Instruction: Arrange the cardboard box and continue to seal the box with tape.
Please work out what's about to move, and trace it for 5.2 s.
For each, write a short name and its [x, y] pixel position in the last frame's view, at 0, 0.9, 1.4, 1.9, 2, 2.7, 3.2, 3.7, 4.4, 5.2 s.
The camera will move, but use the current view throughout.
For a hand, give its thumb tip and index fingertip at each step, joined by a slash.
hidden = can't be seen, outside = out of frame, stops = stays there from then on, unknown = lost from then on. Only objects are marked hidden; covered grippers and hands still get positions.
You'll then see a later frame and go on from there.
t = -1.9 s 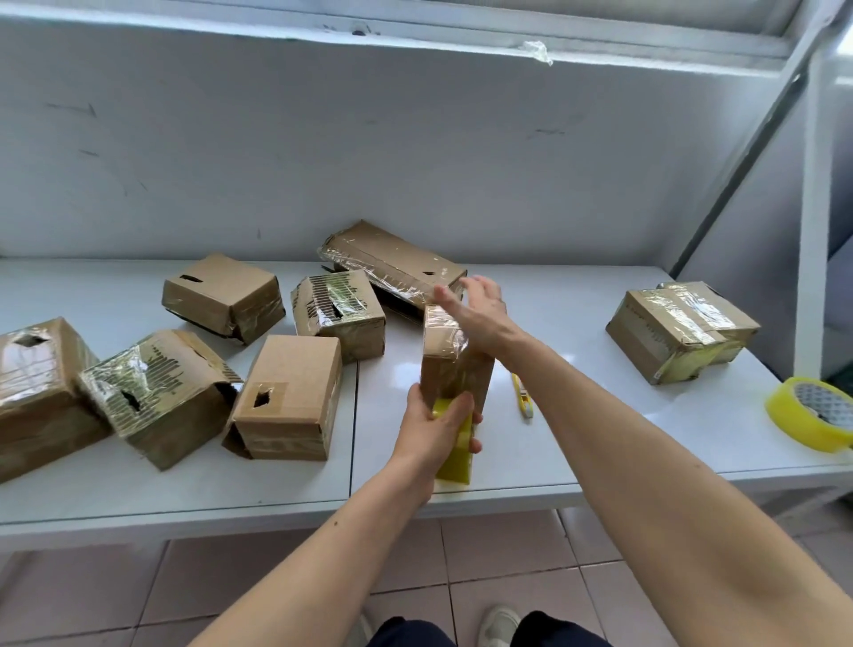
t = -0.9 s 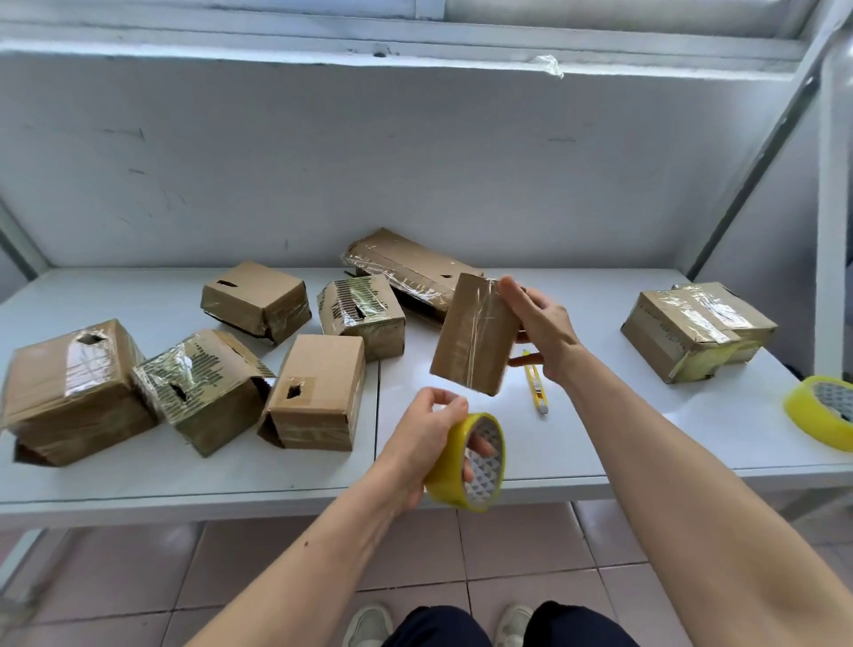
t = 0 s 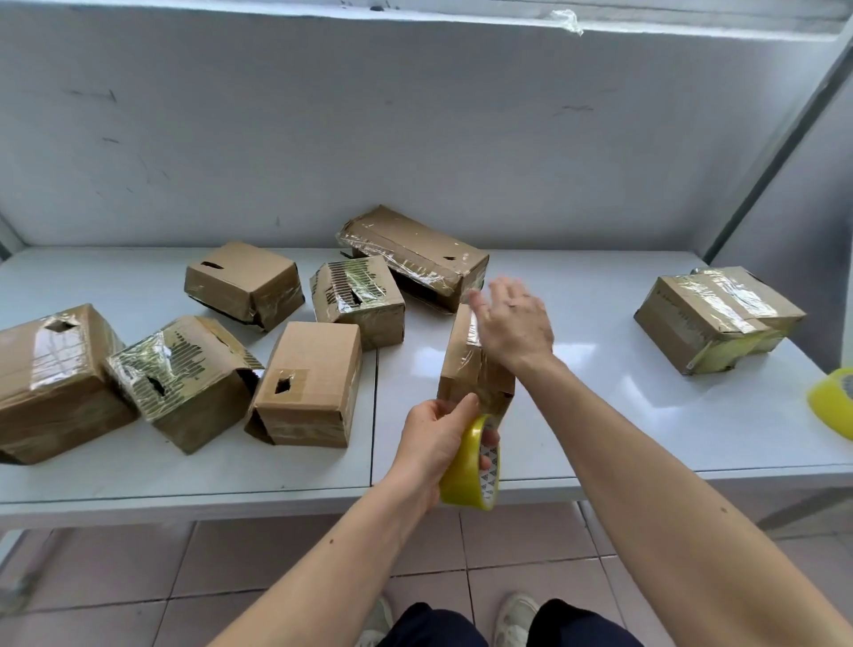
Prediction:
small plain cardboard box: [473, 360] [468, 352] [466, 341] [469, 349] [469, 349] [466, 350] [485, 352] stops
yellow tape roll: [472, 462] [452, 433] [450, 429] [460, 439] [458, 437] [461, 420] [465, 447] [460, 437] [466, 433] [463, 431]
yellow utility knife: [560, 394] [560, 394] [560, 394] [560, 394] [560, 394] [560, 394] [560, 394] [560, 394] [569, 350] [537, 403]
left hand: [480, 393]/[477, 410] [457, 411]/[458, 386] [486, 367]/[475, 402] [501, 368]/[494, 403] [498, 370]/[489, 405] [492, 387]/[467, 380] [481, 390]/[470, 372] [482, 395]/[472, 367] [484, 390]/[470, 361] [485, 387]/[477, 378]
right hand: [474, 289]/[488, 285] [477, 374]/[476, 314] [482, 289]/[469, 321] [484, 297]/[465, 333] [482, 297]/[466, 337] [448, 282]/[464, 292] [478, 361]/[483, 298] [519, 299]/[522, 279] [570, 352]/[571, 359] [541, 368]/[550, 376]

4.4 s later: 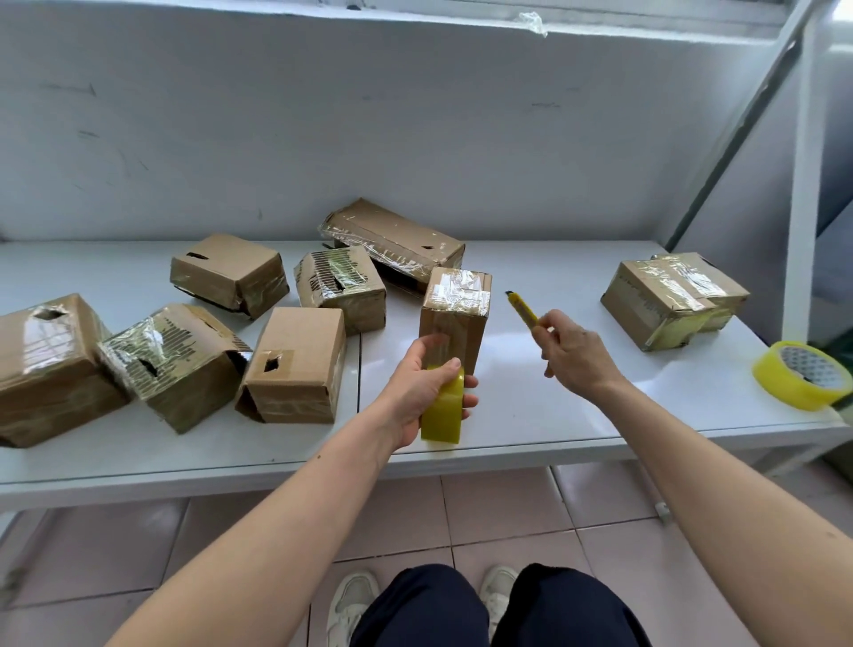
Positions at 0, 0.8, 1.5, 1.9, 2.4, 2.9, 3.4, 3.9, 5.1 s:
small plain cardboard box: [454, 313] [454, 313] [454, 313] [454, 313] [454, 313] [454, 313] [454, 313] [455, 323] [451, 345]
yellow tape roll: [444, 404] [441, 400] [434, 404] [428, 400] [434, 392] [453, 371] [555, 356] [543, 348] [562, 343]
yellow utility knife: [526, 313] [492, 347] [453, 312] [450, 286] [446, 333] [461, 328] [555, 323] [552, 361] [583, 358]
left hand: [459, 364]/[447, 339] [460, 361]/[453, 354] [452, 366]/[447, 360] [443, 367]/[435, 359] [454, 361]/[443, 345] [471, 358]/[441, 334] [483, 326]/[447, 331] [427, 257]/[424, 254] [404, 279]/[439, 298]
right hand: [538, 329]/[539, 335] [510, 342]/[519, 349] [447, 321]/[461, 291] [466, 293]/[470, 288] [447, 305]/[458, 353] [466, 318]/[483, 354] [551, 323]/[591, 300] [536, 294]/[533, 291] [435, 261]/[450, 305]

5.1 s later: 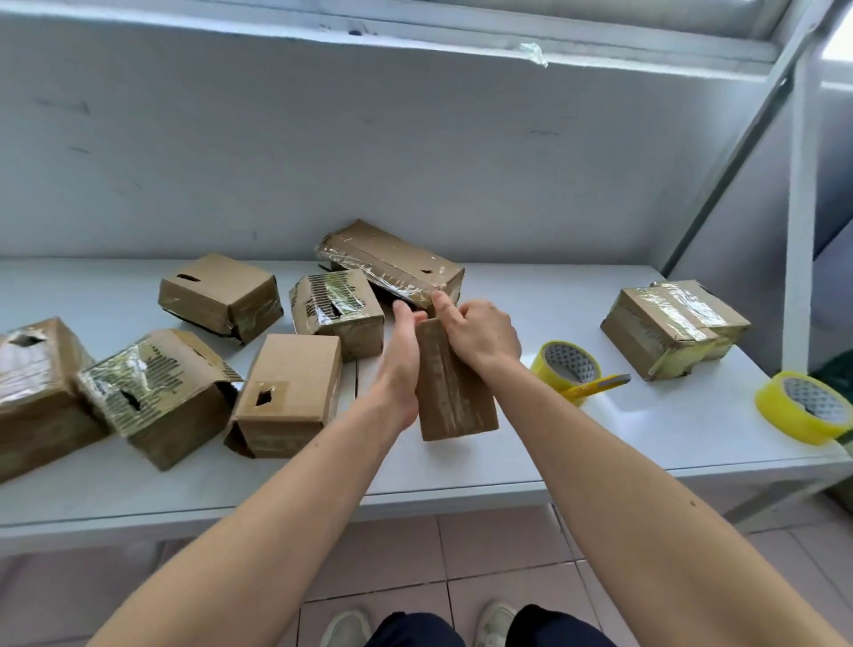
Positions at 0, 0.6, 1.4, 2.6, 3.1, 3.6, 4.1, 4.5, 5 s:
small plain cardboard box: [454, 380] [447, 408] [470, 391] [441, 382] [443, 406] [439, 411] [440, 396] [447, 374] [475, 348]
left hand: [405, 308]/[440, 327] [412, 339]/[425, 349] [424, 328]/[464, 365] [411, 332]/[422, 326] [420, 330]/[426, 338] [410, 343]/[417, 352] [401, 337]/[415, 346] [417, 319]/[427, 333] [443, 296]/[450, 300]
right hand: [437, 290]/[452, 334] [434, 329]/[451, 337] [478, 311]/[490, 334] [458, 332]/[456, 340] [442, 326]/[469, 349] [434, 351]/[462, 364] [453, 371]/[463, 385] [447, 297]/[471, 329] [488, 288]/[499, 312]

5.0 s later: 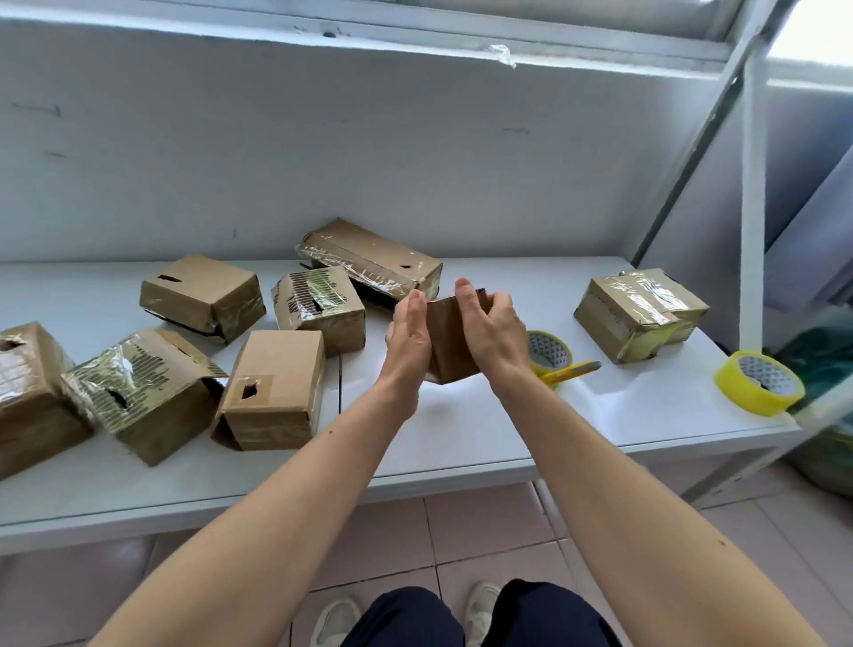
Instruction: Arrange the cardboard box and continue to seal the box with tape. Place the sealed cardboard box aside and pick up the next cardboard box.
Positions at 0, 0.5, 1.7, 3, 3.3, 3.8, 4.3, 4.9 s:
small plain cardboard box: [452, 336] [542, 265] [538, 282] stops
small cardboard box with striped print: [320, 308] [320, 308] [342, 309] [402, 379] [398, 380] [406, 380] [419, 379] [424, 388]
left hand: [420, 287]/[428, 292] [537, 259]/[530, 247] [332, 261]/[316, 266] [392, 352]/[381, 320] [394, 368]/[376, 334] [399, 364]/[386, 334] [410, 368]/[380, 333] [409, 389]/[396, 350]
right hand: [462, 280]/[474, 303] [562, 249]/[562, 250] [386, 280]/[392, 289] [444, 334]/[440, 362] [419, 354]/[417, 362] [428, 359]/[424, 361] [451, 357]/[455, 342] [422, 379]/[436, 362]

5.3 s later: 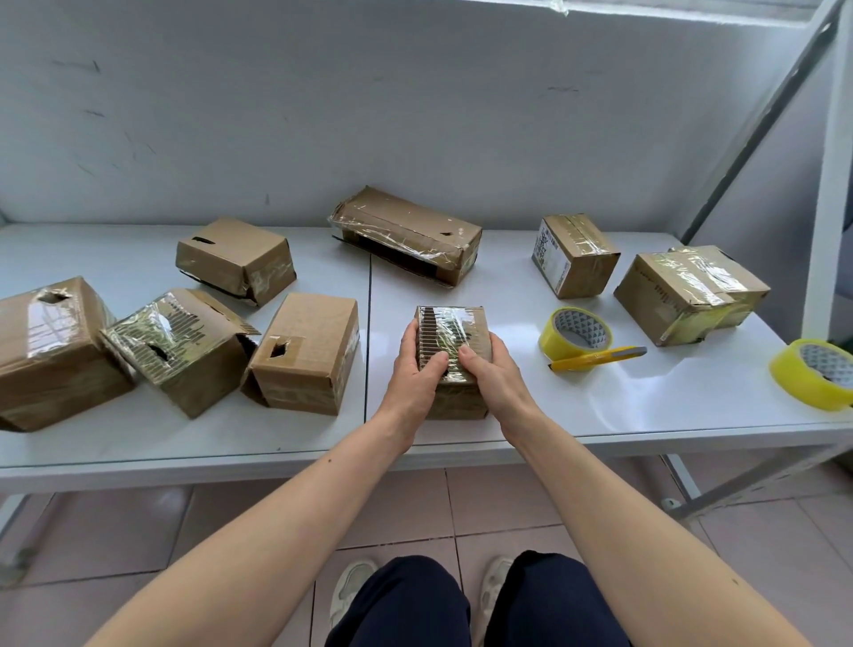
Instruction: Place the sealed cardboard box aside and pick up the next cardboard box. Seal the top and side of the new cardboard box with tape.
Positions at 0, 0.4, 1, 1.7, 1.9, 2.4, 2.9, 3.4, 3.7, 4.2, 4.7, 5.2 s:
yellow tape roll: [576, 337] [576, 337] [576, 337] [576, 337] [573, 338] [507, 291] [460, 336] [457, 474] [460, 473] [467, 434] [467, 422] [465, 426]
yellow utility knife: [597, 358] [597, 358] [597, 358] [574, 366] [568, 368] [529, 258] [466, 282] [475, 272] [454, 284] [443, 280] [440, 283] [455, 245]
left hand: [445, 357]/[422, 319] [449, 355]/[417, 321] [449, 360]/[423, 318] [430, 328]/[412, 308] [447, 309]/[425, 298] [490, 279]/[497, 280] [462, 306]/[464, 316] [476, 402]/[476, 408] [476, 395]/[479, 421] [484, 369]/[491, 397] [479, 359]/[488, 390] [478, 364]/[486, 388]
right hand: [458, 349]/[461, 333] [454, 342]/[465, 335] [464, 347]/[467, 335] [562, 360]/[575, 333] [593, 359]/[573, 345] [518, 277]/[537, 260] [466, 278]/[481, 291] [478, 263]/[498, 276] [456, 276]/[479, 278] [443, 278]/[462, 282] [434, 283]/[454, 283] [446, 251]/[462, 262]

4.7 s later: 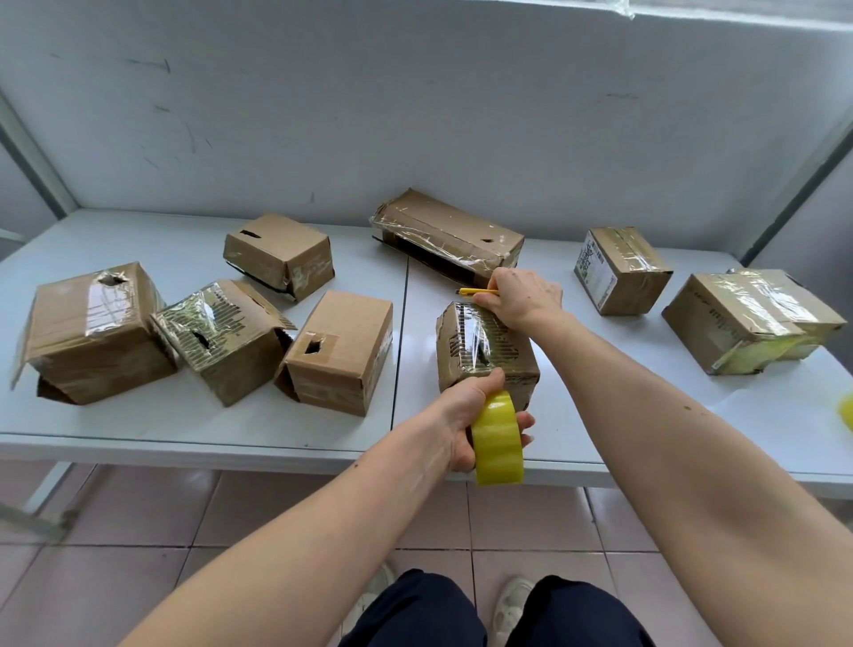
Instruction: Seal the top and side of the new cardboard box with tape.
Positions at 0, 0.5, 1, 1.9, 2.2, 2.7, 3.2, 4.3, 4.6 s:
yellow tape roll: [497, 438] [496, 440] [489, 435] [478, 430] [473, 440] [481, 440] [478, 443] [452, 444] [439, 457]
yellow utility knife: [478, 291] [498, 254] [478, 282] [494, 321] [497, 320] [528, 325] [519, 379] [485, 351] [486, 346]
left hand: [515, 374]/[521, 406] [513, 378]/[519, 404] [509, 369]/[517, 399] [496, 393]/[470, 375] [497, 400]/[499, 400] [501, 393]/[487, 378] [501, 400]/[489, 394] [480, 405]/[485, 399] [469, 419]/[471, 409]
right hand: [472, 290]/[493, 291] [487, 259]/[502, 271] [472, 285]/[480, 302] [474, 325]/[495, 319] [480, 320]/[501, 307] [527, 327]/[546, 326] [535, 376]/[539, 376] [465, 366]/[477, 349] [461, 368]/[483, 354]

